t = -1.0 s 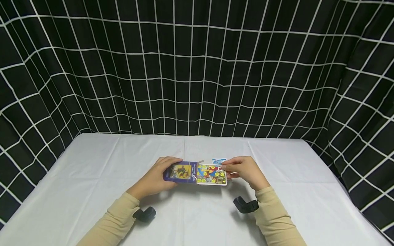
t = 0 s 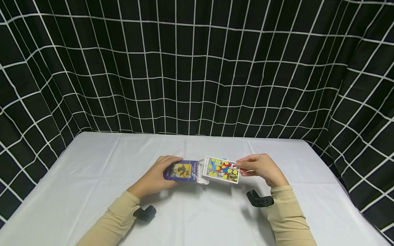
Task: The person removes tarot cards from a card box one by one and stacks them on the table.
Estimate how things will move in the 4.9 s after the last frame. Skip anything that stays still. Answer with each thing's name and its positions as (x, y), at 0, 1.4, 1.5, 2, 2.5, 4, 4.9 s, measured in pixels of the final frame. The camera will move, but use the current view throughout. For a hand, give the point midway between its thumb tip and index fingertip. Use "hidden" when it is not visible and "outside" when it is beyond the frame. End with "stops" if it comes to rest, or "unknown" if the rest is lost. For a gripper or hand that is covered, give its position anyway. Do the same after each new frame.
right hand: (241, 160) (237, 169) (236, 170) (236, 172) (235, 174) (236, 177) (218, 163)

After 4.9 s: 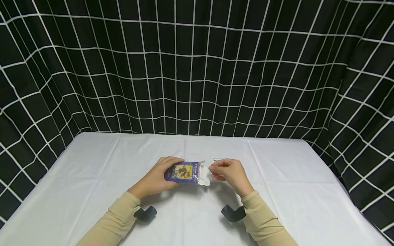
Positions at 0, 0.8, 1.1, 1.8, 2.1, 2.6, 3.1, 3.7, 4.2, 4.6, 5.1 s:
right hand: (217, 163) (212, 166) (211, 167) (210, 167) (212, 167) (216, 164) (218, 163) (220, 162) (222, 161) (225, 161) (228, 161)

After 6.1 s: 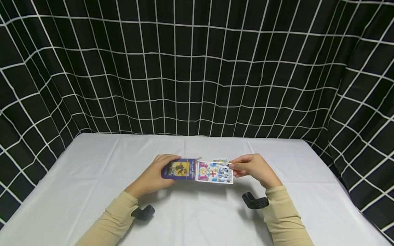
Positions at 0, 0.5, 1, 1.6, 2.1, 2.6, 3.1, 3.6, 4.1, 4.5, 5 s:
tarot card with angel and red cross: (215, 172) (219, 168) (223, 163) (224, 161) (223, 165) (222, 166) stops
right hand: (236, 161) (241, 160) (243, 159) (241, 165) (236, 170) (234, 171) (234, 175) stops

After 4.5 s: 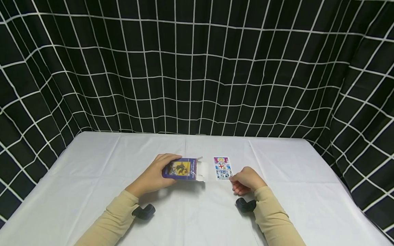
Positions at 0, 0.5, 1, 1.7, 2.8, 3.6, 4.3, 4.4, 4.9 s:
right hand: (236, 177) (236, 175) (225, 162) (215, 164) (210, 166) (215, 162) (219, 162) stops

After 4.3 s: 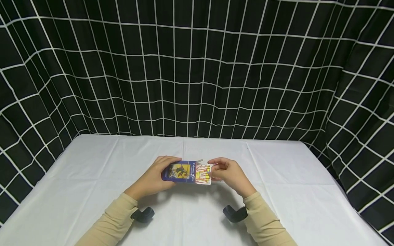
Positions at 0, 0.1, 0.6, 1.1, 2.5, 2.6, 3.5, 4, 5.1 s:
tarot card with yellow figure, wands and blue sky: (203, 174) (203, 174) (203, 174) (206, 174) (217, 170) (218, 168) (224, 162) (224, 164) (221, 170)
right hand: (217, 164) (217, 165) (218, 162) (224, 161) (238, 161) (239, 161) (241, 161) (237, 167) (234, 175)

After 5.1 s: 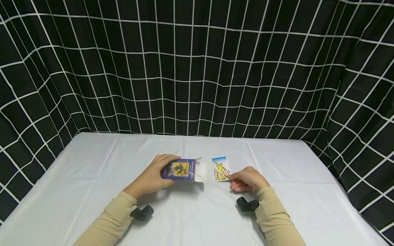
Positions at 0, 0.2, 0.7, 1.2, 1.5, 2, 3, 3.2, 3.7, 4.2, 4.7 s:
right hand: (234, 174) (235, 176) (235, 177) (235, 176) (233, 163) (220, 162) (212, 164) (211, 165) (208, 168) (213, 165) (216, 162)

